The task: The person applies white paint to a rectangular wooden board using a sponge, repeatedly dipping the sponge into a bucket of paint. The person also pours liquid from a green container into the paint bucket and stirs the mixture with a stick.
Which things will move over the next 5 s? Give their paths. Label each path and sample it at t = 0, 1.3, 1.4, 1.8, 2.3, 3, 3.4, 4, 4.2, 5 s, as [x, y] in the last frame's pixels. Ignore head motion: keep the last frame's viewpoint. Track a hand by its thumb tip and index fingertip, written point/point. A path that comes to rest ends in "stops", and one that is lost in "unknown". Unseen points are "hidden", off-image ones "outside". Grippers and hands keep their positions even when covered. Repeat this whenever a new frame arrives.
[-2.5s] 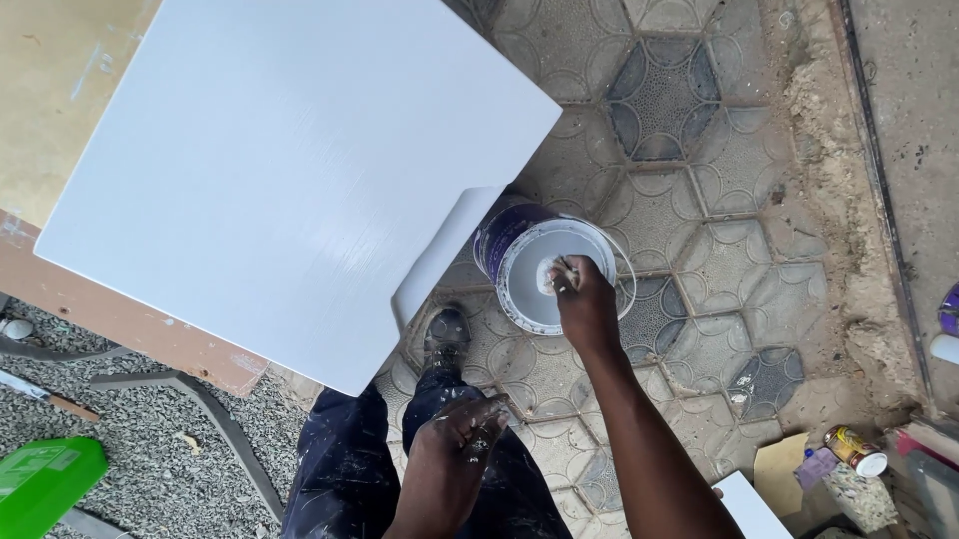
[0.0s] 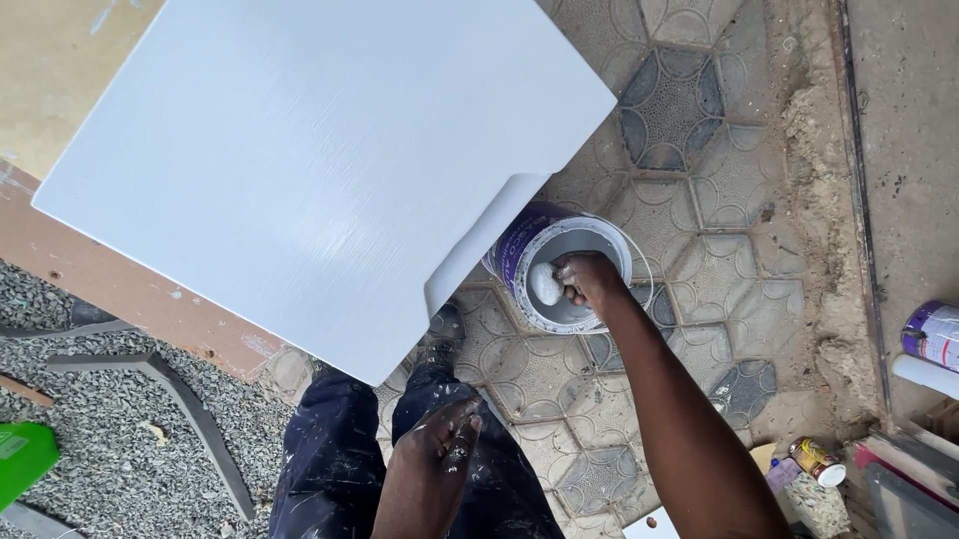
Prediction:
white paint sponge: [545, 283] [562, 296] [576, 296] [526, 301] [282, 138] [327, 155] [245, 227] outside [185, 307] [287, 151]
right hand: [561, 274]/[552, 272] [558, 270]/[560, 276] [571, 273]/[566, 279] [550, 279]/[524, 264] [279, 139]/[283, 105] [333, 155]/[333, 146] [246, 241]/[244, 207] outside [206, 316]/[188, 285] [302, 164]/[291, 147]

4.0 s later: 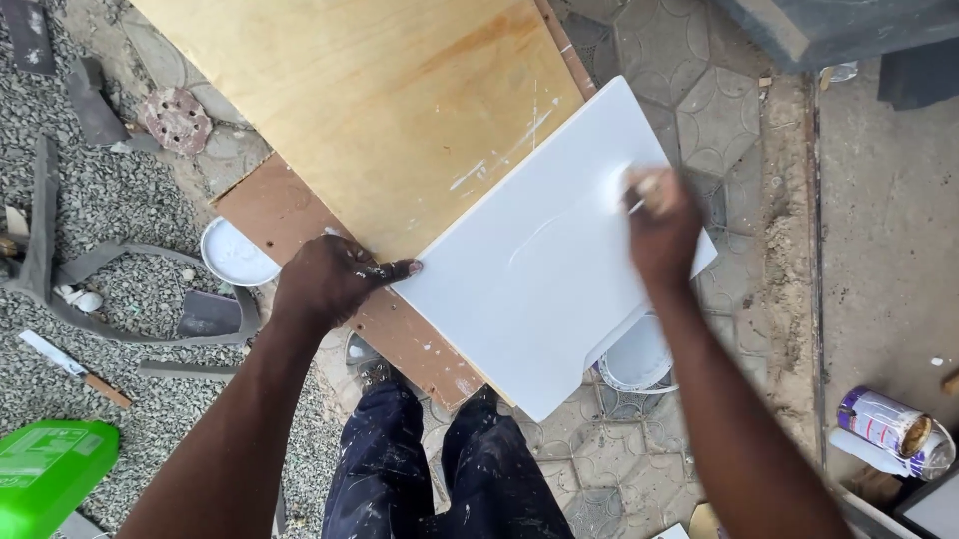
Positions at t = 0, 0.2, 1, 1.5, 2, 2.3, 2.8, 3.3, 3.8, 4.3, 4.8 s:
white paint sponge: [634, 189] [456, 358] [529, 261] [448, 326] [491, 275] [590, 165] [483, 251] [462, 263] [612, 110] [422, 277] [497, 380]
left hand: [409, 265]/[370, 290] [408, 265]/[369, 292] [403, 266]/[367, 292] [407, 265]/[370, 290] [408, 266]/[369, 294] [409, 267]/[370, 294] [412, 268]/[372, 293] [391, 233]/[369, 297] [381, 225]/[365, 298] [343, 225]/[350, 300] [348, 244]/[372, 286]
right hand: [626, 186]/[637, 185] [467, 365]/[463, 344] [537, 271]/[534, 260] [459, 340]/[448, 320] [496, 272]/[497, 260] [577, 180]/[578, 174] [492, 253]/[487, 237] [465, 260]/[462, 252] [604, 114]/[603, 103] [435, 285]/[424, 268] [506, 387]/[506, 366]

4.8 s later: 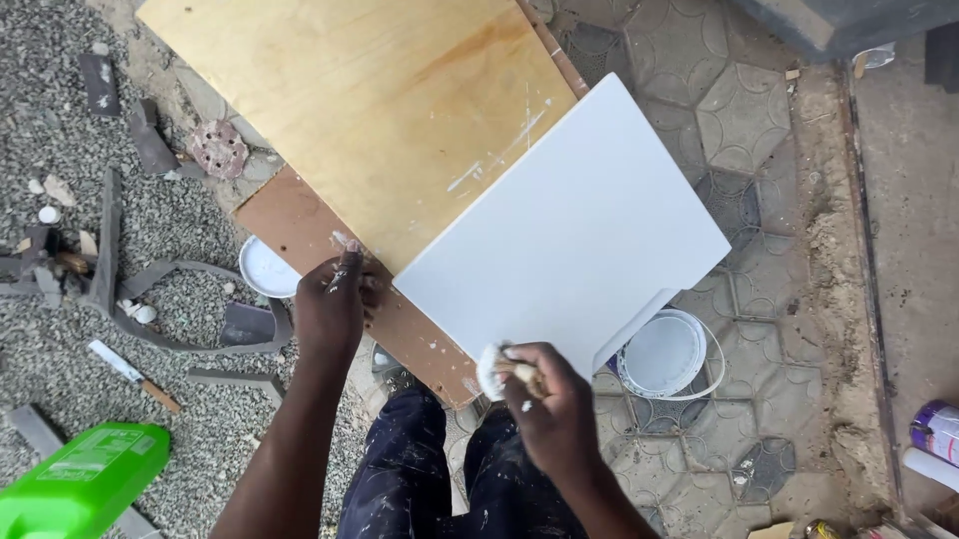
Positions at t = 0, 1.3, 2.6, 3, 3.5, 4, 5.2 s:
white paint sponge: [496, 373] [602, 379] [256, 528] outside [358, 477] [547, 428] [555, 401]
green plastic jug: [82, 479] [82, 479] [82, 479] [89, 476] [306, 467] [517, 403] [531, 371]
white screw cap: hidden hidden outside outside [258, 481] [519, 407] hidden
left hand: [351, 244]/[375, 284] [358, 279]/[362, 280] outside [105, 510]/[87, 503] [281, 520]/[295, 516] [491, 439]/[492, 400] [527, 386]/[514, 389]
right hand: [504, 379]/[506, 360] [620, 384]/[623, 364] outside/[260, 523] outside [334, 490]/[335, 480] [522, 430]/[521, 426] [546, 412]/[545, 401]

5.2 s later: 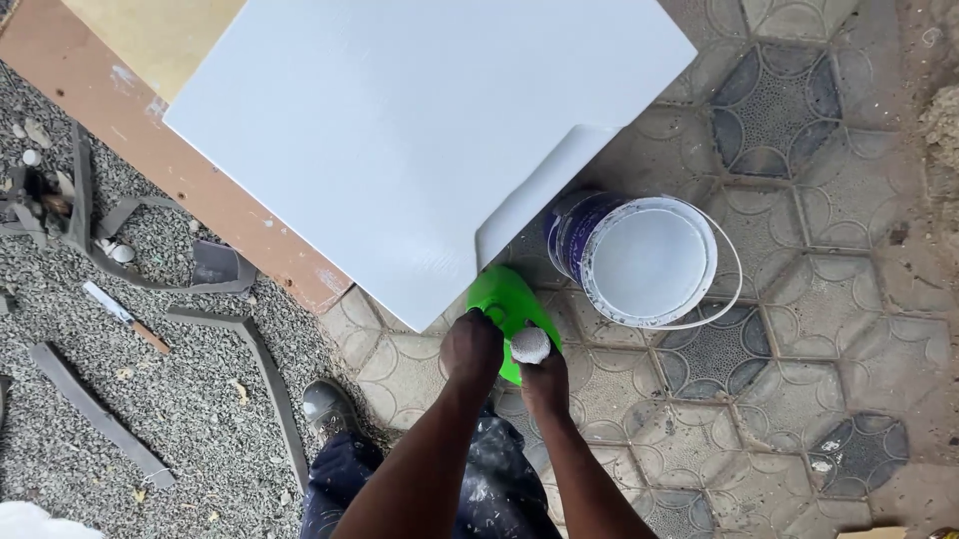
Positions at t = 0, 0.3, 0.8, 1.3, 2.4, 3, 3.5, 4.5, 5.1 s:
white paint sponge: [529, 346] [530, 348] [531, 350] [526, 352] [666, 340] [696, 331] [626, 360] [567, 340] [558, 326]
green plastic jug: [512, 314] [511, 316] [512, 318] [511, 319] [566, 414] [573, 416] [574, 386] [547, 326] [536, 321]
left hand: [487, 324]/[476, 330] [493, 322]/[488, 331] [490, 318]/[488, 310] [506, 319]/[500, 318] [526, 324]/[514, 319] [537, 318]/[528, 314] [562, 329]/[559, 327] [537, 331]/[530, 331] [533, 313]/[509, 317]
right hand: [516, 358]/[518, 345] [515, 360]/[518, 343] [516, 364]/[524, 333] [518, 348]/[522, 334] [634, 353]/[646, 372] [664, 340]/[675, 356] [594, 371]/[599, 376] [542, 349]/[540, 366] [526, 325]/[530, 341]

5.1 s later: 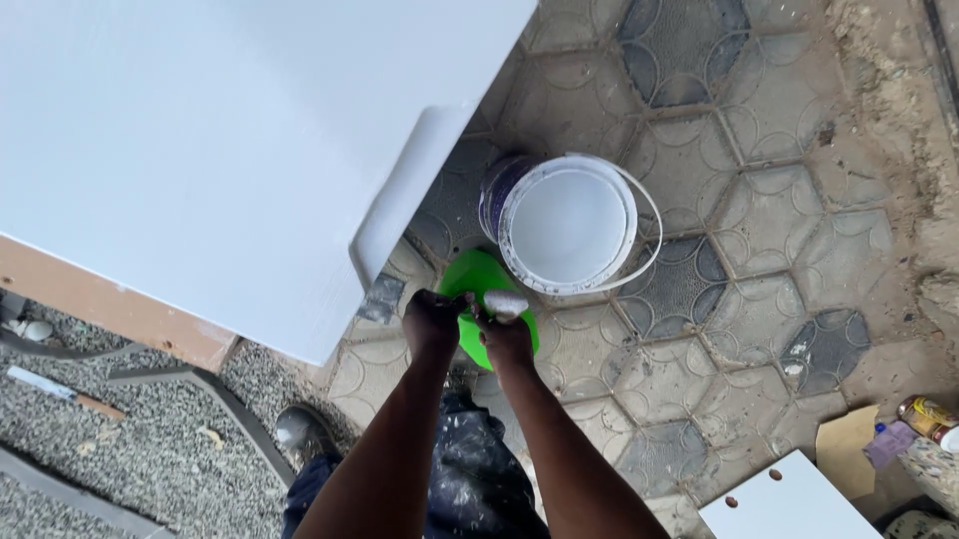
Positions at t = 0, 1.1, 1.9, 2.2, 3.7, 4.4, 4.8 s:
white paint sponge: [505, 304] [524, 332] [352, 444] [319, 436] [313, 424] [427, 380] [363, 400]
green plastic jug: [484, 302] [493, 316] [491, 326] [491, 326] [491, 326] [484, 323] [457, 342]
white screw cap: hidden [404, 365] [404, 365] [404, 365] [441, 351] [525, 291] [466, 312]
left hand: [470, 300]/[449, 309] [471, 337]/[463, 341] [372, 448]/[384, 444] [331, 447]/[345, 443] [323, 436]/[324, 442] [429, 399]/[432, 393] [373, 413]/[382, 414]
right hand: [472, 311]/[480, 325] [498, 335]/[499, 337] [369, 464]/[373, 458] [343, 445]/[335, 411] [381, 392]/[381, 372] [494, 299]/[517, 319] [432, 356]/[456, 366]

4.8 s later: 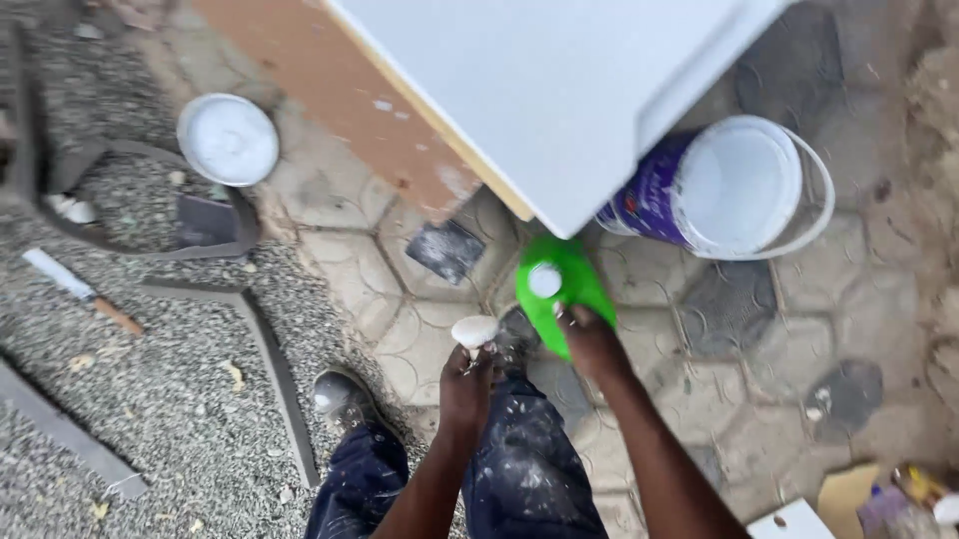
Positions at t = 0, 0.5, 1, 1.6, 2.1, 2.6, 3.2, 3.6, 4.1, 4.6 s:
white paint sponge: [475, 331] [226, 402] [122, 442] [84, 413] [76, 415] [97, 424] [79, 453] [170, 407] [539, 333] [627, 185]
green plastic jug: [563, 295] [317, 318] [230, 335] [219, 326] stops
white screw cap: [544, 280] [354, 272] [239, 307] [168, 332] stops
wooden-handled stirring knife: [84, 292] [84, 292] [84, 292] [84, 292] [69, 297] [83, 299] [57, 315] [264, 339] [854, 285] [722, 142]
left hand: [488, 345]/[491, 350] [246, 406]/[265, 408] [137, 450]/[161, 440] [100, 423]/[118, 410] [82, 425]/[111, 409] [100, 427]/[128, 414] [105, 455]/[117, 441] [228, 398]/[226, 401] [577, 346]/[564, 362] [657, 194]/[640, 199]
right hand: [556, 296]/[563, 317] [317, 338]/[332, 345] [205, 374]/[227, 369] [128, 352]/[118, 330] [138, 342]/[130, 328] [147, 345]/[146, 324] [134, 338]/[131, 319] [347, 329]/[355, 322] [870, 333]/[866, 316] [729, 170]/[713, 147]

